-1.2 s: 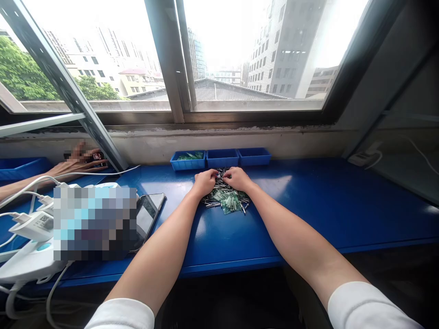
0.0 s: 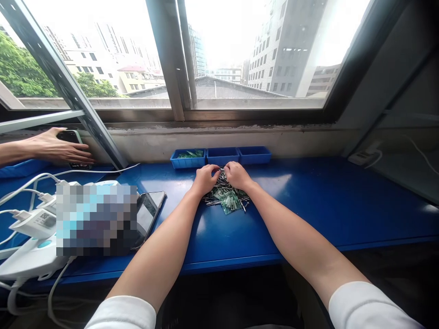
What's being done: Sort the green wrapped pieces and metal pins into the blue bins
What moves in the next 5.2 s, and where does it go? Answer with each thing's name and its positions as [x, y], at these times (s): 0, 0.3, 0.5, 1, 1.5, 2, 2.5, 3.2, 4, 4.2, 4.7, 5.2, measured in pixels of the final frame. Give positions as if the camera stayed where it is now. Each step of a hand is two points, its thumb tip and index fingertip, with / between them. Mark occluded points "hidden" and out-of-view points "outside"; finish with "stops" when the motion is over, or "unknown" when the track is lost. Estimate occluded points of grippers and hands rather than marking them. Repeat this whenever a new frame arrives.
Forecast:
small metal pin: hidden hidden hidden hidden hidden hidden hidden hidden [219, 168] [219, 168] [242, 151] hidden
left hand: [220, 171]/[221, 169] [220, 170]/[223, 169] [219, 169]/[222, 170] [216, 168]/[214, 163] [213, 171]/[211, 167] [218, 176]/[217, 172] [218, 177]/[220, 176] [218, 177]/[221, 178] [215, 167]/[219, 171] [215, 165]/[218, 171] [211, 168]/[210, 168] [212, 171]/[211, 172]
right hand: [226, 167]/[225, 171] [226, 164]/[226, 174] [225, 160]/[222, 167] [235, 158]/[235, 156] [233, 165]/[242, 153] [220, 178]/[218, 178] [220, 179]/[220, 179] [221, 179]/[220, 180] [221, 168]/[222, 172] [221, 168]/[221, 169] [239, 164]/[242, 153] [239, 169]/[244, 153]

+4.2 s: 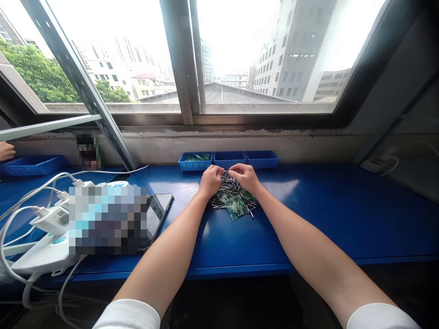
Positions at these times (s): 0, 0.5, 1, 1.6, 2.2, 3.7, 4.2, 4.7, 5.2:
small metal pin: [226, 171] [249, 154] hidden hidden hidden hidden hidden hidden hidden
small metal pin: hidden hidden hidden hidden hidden [230, 172] [227, 171] [246, 151] hidden
left hand: [222, 168]/[225, 174] [218, 171]/[216, 171] [219, 174]/[217, 175] [226, 182]/[223, 177] [225, 181]/[225, 178] [227, 175]/[231, 173] [225, 176]/[228, 170] [218, 175]/[216, 168] [222, 178]/[219, 175]
right hand: [229, 172]/[228, 172] [246, 168]/[250, 156] [246, 173]/[251, 157] [228, 183]/[226, 177] [227, 184]/[225, 183] [233, 171]/[231, 175] [230, 176]/[227, 173] [245, 167]/[247, 153] [249, 172]/[252, 158]

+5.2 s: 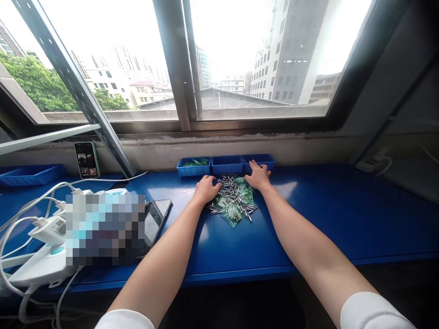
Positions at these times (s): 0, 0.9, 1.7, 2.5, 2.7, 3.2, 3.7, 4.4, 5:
small metal pin: hidden hidden [226, 179] [246, 156] [251, 155] hidden hidden hidden hidden
left hand: [220, 183]/[217, 180] [221, 185]/[221, 184] [223, 180]/[227, 179] [222, 179]/[217, 173] [223, 180]/[218, 175] [224, 181]/[217, 180] [226, 185]/[224, 181] stops
right hand: [247, 176]/[249, 162] [229, 184]/[230, 186] [227, 175]/[227, 178] [246, 170]/[248, 159] [244, 174]/[249, 159] [227, 183]/[227, 178] [227, 186]/[225, 188] [228, 180]/[227, 182] [227, 179]/[225, 177]

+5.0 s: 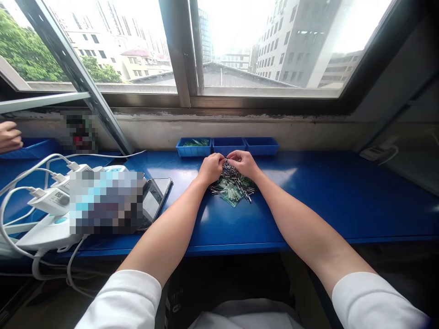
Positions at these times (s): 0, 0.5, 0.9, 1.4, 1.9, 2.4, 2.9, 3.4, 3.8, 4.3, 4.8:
small metal pin: [226, 159] [245, 147] [241, 141] hidden hidden hidden hidden hidden hidden hidden hidden
left hand: [224, 160]/[226, 161] [216, 159]/[217, 157] [215, 161]/[217, 162] [217, 162]/[218, 163] [219, 162]/[219, 162] [223, 165]/[221, 162] [223, 165]/[221, 165] [223, 160]/[222, 160] [225, 158]/[226, 163] [224, 159]/[226, 165] [226, 158]/[227, 160]
right hand: [228, 161]/[227, 159] [249, 149]/[247, 148] [243, 143]/[241, 143] [240, 130]/[238, 140] [239, 141]/[237, 146] [229, 168]/[228, 165] [227, 168]/[226, 168] [227, 164]/[225, 157] [224, 164]/[221, 157] [225, 162]/[222, 158] [227, 161]/[225, 157]

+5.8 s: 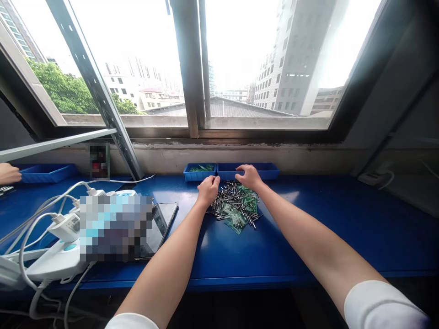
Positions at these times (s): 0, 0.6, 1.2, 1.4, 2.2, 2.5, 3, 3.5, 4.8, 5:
small metal pin: hidden hidden hidden hidden [233, 184] [232, 182] [240, 178] [258, 170] hidden hidden
left hand: [219, 177]/[220, 183] [222, 186]/[220, 183] [220, 186]/[224, 185] [227, 187]/[229, 184] [229, 184]/[230, 189] [227, 181]/[226, 191] [223, 182]/[225, 184] [221, 185]/[223, 185] [224, 187]/[224, 188] [228, 188]/[228, 187]
right hand: [237, 175]/[235, 171] [244, 180]/[241, 179] [236, 192]/[236, 195] [235, 187]/[235, 190] [236, 184]/[237, 187] [235, 185]/[234, 185] [247, 177]/[243, 177] [257, 175]/[259, 168] [236, 187]/[240, 191] [236, 181]/[239, 185]

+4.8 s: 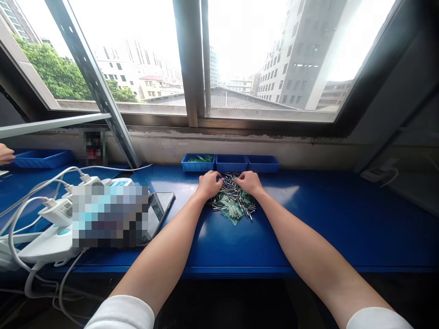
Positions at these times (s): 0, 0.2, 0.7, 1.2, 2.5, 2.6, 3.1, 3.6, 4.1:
small metal pin: hidden [233, 174] [232, 176] [232, 173] [261, 161] [260, 161] hidden hidden hidden
left hand: [222, 178]/[222, 179] [226, 179]/[226, 178] [230, 178]/[230, 176] [227, 175]/[229, 177] [218, 173]/[219, 170] [218, 173]/[219, 169] [217, 174]/[220, 171] stops
right hand: [235, 178]/[239, 183] [235, 173]/[237, 177] [233, 173]/[234, 176] [237, 167]/[233, 173] [261, 169]/[263, 162] [260, 170]/[262, 161] [256, 172]/[258, 163] [254, 173]/[256, 163] [245, 168]/[244, 156]

